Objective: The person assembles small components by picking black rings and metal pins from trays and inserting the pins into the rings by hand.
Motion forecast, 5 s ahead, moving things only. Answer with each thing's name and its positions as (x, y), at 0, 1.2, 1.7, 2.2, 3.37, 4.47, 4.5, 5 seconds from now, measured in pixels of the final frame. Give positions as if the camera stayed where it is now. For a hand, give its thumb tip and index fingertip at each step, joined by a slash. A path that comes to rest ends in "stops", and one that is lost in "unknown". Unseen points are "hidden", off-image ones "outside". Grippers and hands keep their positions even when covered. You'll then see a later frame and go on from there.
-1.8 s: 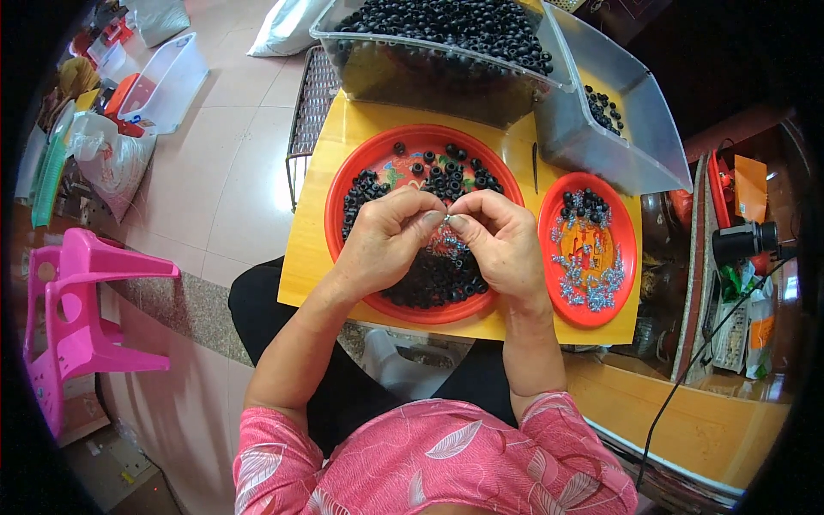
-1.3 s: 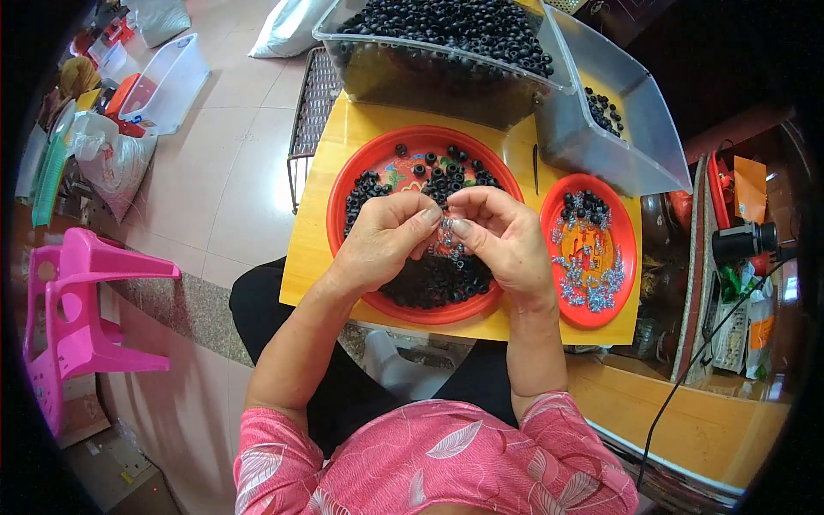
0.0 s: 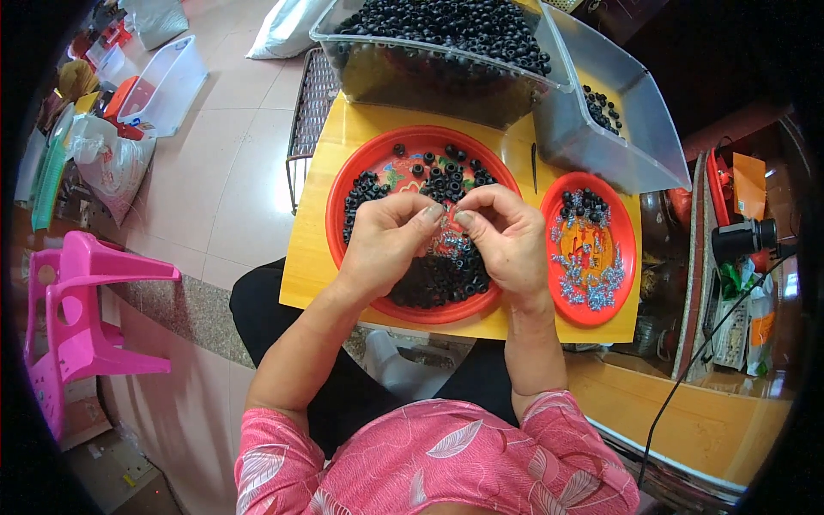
black plastic ring: hidden (434, 219) hidden hidden hidden (446, 230) (446, 228) hidden
small metal pin: (451, 214) (446, 228) (449, 224) (450, 229) (450, 230) (455, 233) (456, 232) (452, 227)
left hand: (438, 210)/(443, 222) (421, 226)/(434, 204) (442, 228)/(448, 220) (440, 230)/(444, 221) (442, 233)/(445, 232) (444, 242)/(443, 231) (443, 239)/(442, 227) (445, 239)/(445, 234)
right hand: (461, 213)/(462, 208) (456, 234)/(458, 221) (455, 229)/(456, 222) (461, 223)/(453, 231) stops

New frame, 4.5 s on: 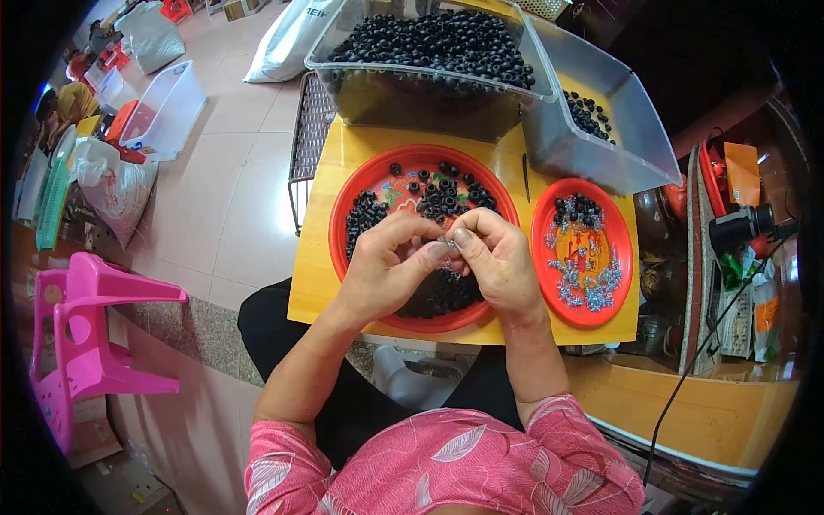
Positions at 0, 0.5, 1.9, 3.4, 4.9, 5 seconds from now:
black plastic ring: (442, 241) hidden hidden (362, 191) (423, 229) (425, 229)
small black ring cap: hidden hidden hidden (436, 171) (441, 223) (443, 222)
left hand: (439, 251)/(438, 240) (441, 251)/(441, 246) (447, 255)/(447, 244) (352, 194)/(363, 179) (420, 235)/(423, 216) (424, 237)/(427, 218)
right hand: (455, 233)/(450, 240) (451, 233)/(451, 240) (465, 224)/(463, 226) (447, 176)/(447, 175) (453, 218)/(446, 209) (453, 219)/(448, 211)

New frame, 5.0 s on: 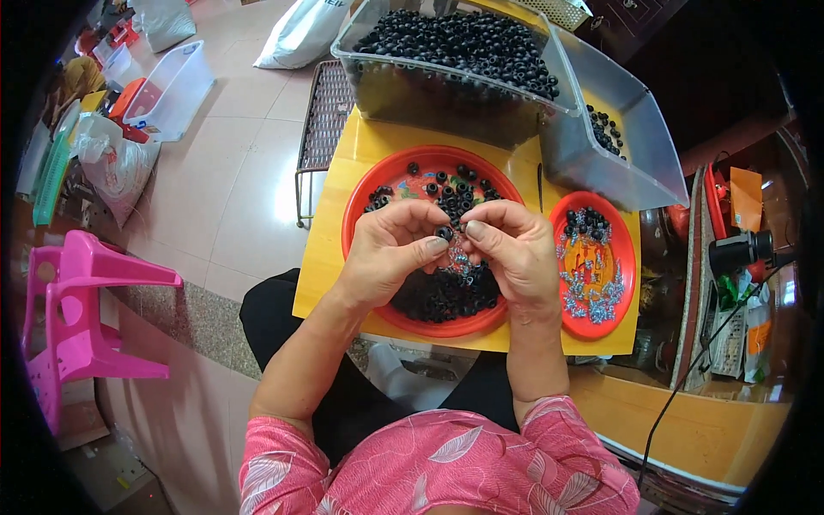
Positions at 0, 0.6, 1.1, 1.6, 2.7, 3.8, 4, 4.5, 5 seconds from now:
black plastic ring: (444, 233) (448, 245) (448, 256) (545, 169) hidden hidden hidden hidden hidden
small black ring cap: (463, 228) (455, 245) (454, 256) hidden hidden hidden hidden hidden hidden
black plastic ring: hidden hidden hidden hidden hidden (432, 220) (432, 228) (438, 247) (443, 260)
small metal pin: hidden hidden hidden hidden hidden (449, 231) (447, 233) (447, 258) hidden
left hand: (443, 241)/(447, 223) (444, 253)/(450, 234) (443, 263)/(450, 246) (387, 191)/(384, 168) (411, 203)/(419, 194) (421, 219)/(431, 209) (423, 227)/(431, 212) (438, 260)/(436, 234) (448, 279)/(443, 252)
right hand: (474, 226)/(469, 217) (467, 239)/(455, 227) (468, 250)/(452, 250) (551, 174)/(544, 160) (575, 258)/(573, 244) (461, 238)/(459, 226) (455, 245)/(456, 231) (456, 255)/(456, 245) (452, 259)/(456, 251)

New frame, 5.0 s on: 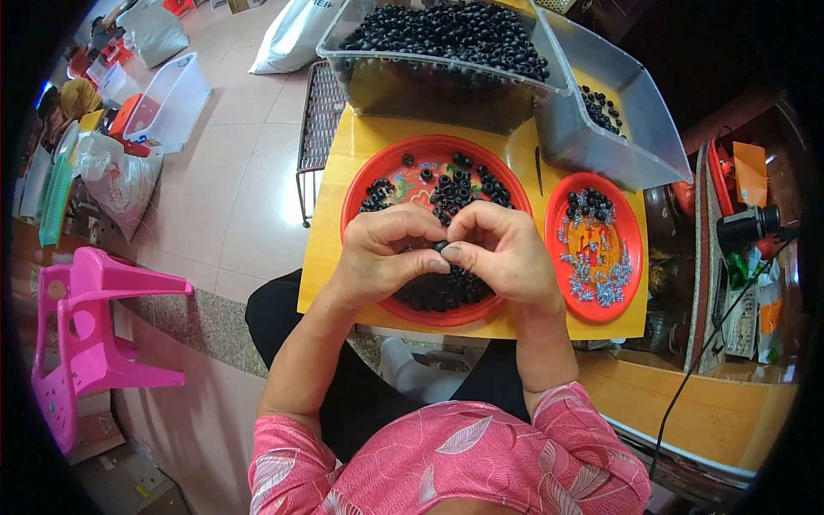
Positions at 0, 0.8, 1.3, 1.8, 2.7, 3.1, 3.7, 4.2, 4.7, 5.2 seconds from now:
black plastic ring: (440, 247) (370, 178) (415, 203) (436, 211) (447, 231) (444, 233) (442, 219) (434, 212) (435, 208) (437, 217)
small black ring cap: hidden hidden (451, 197) (449, 210) (453, 231) (451, 226) (448, 219) (439, 212) (442, 209) (443, 218)
left hand: (446, 267)/(439, 239) (358, 180)/(366, 165) (410, 205)/(417, 190) (432, 215)/(436, 203) (440, 242)/(443, 220) (438, 237)/(446, 222) (434, 232)/(443, 204) (431, 222)/(434, 204) (429, 216)/(431, 198) (436, 225)/(438, 207)
right hand: (448, 246)/(453, 238) (423, 207)/(418, 202) (459, 195)/(452, 190) (457, 211)/(454, 199) (460, 230)/(436, 213) (455, 231)/(438, 220) (462, 213)/(438, 204) (447, 212)/(445, 204) (457, 210)/(454, 203) (453, 215)/(452, 210)

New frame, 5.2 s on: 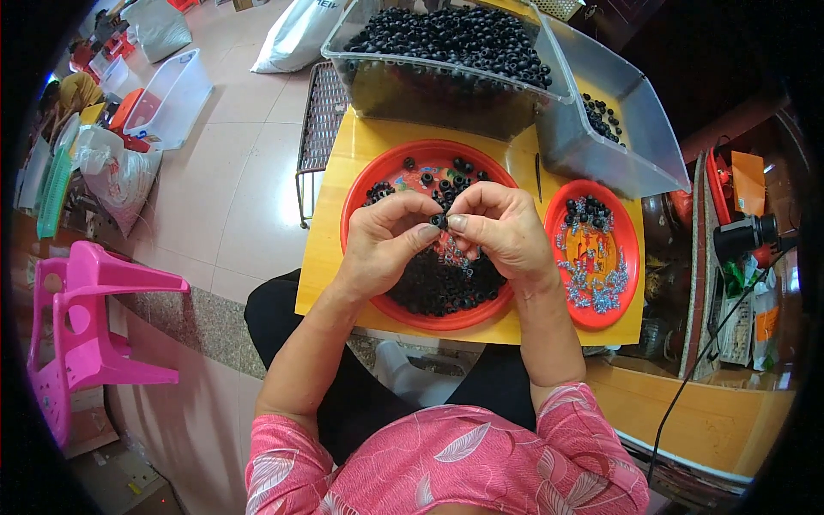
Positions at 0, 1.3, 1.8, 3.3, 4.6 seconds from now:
black plastic ring: hidden hidden hidden (432, 205) (382, 176)
left hand: (437, 230)/(439, 212) (400, 218)/(408, 208) (408, 233)/(421, 216) (420, 200)/(428, 189) (369, 176)/(376, 162)
right hand: (454, 220)/(453, 215) (620, 134)/(631, 122) (465, 229)/(465, 226) (468, 211)/(462, 206) (442, 222)/(425, 210)

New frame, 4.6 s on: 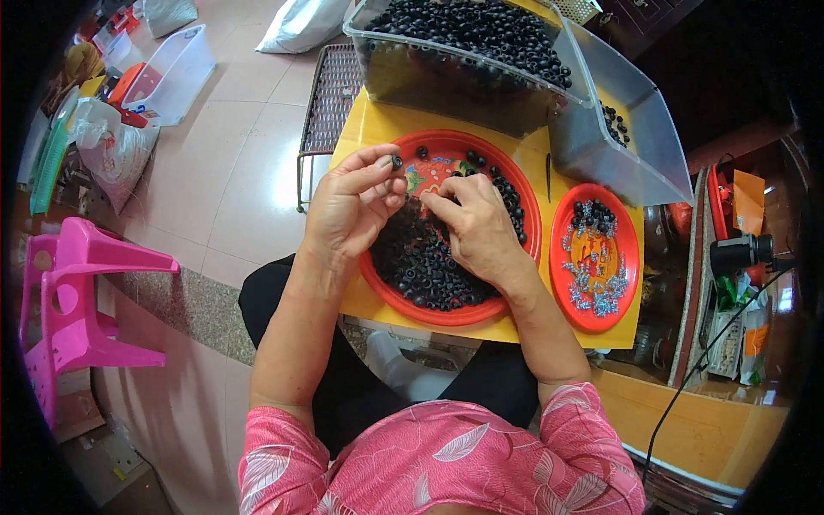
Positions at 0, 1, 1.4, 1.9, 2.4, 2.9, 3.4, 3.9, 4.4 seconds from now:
black plastic ring: (397, 162) (431, 187) (446, 198) (452, 203) (461, 211) (466, 224) (468, 223) (465, 216) (468, 227)
small black ring cap: hidden (476, 202) (488, 197) (479, 201) (467, 213) (473, 226) (474, 225) (473, 218) (473, 229)
left hand: (383, 161)/(392, 148) (421, 184)/(429, 173) (435, 195)/(448, 190) (443, 206)/(454, 190) (454, 215)/(462, 196) (463, 232)/(468, 216) (464, 231)/(471, 211) (457, 219)/(465, 203) (463, 232)/(472, 215)
right hand: (453, 214)/(437, 201) (486, 198)/(471, 194) (497, 199)/(489, 187) (494, 200)/(484, 190) (479, 214)/(478, 211) (480, 223)/(463, 211) (487, 225)/(467, 210) (487, 220)/(486, 214) (483, 230)/(479, 219)

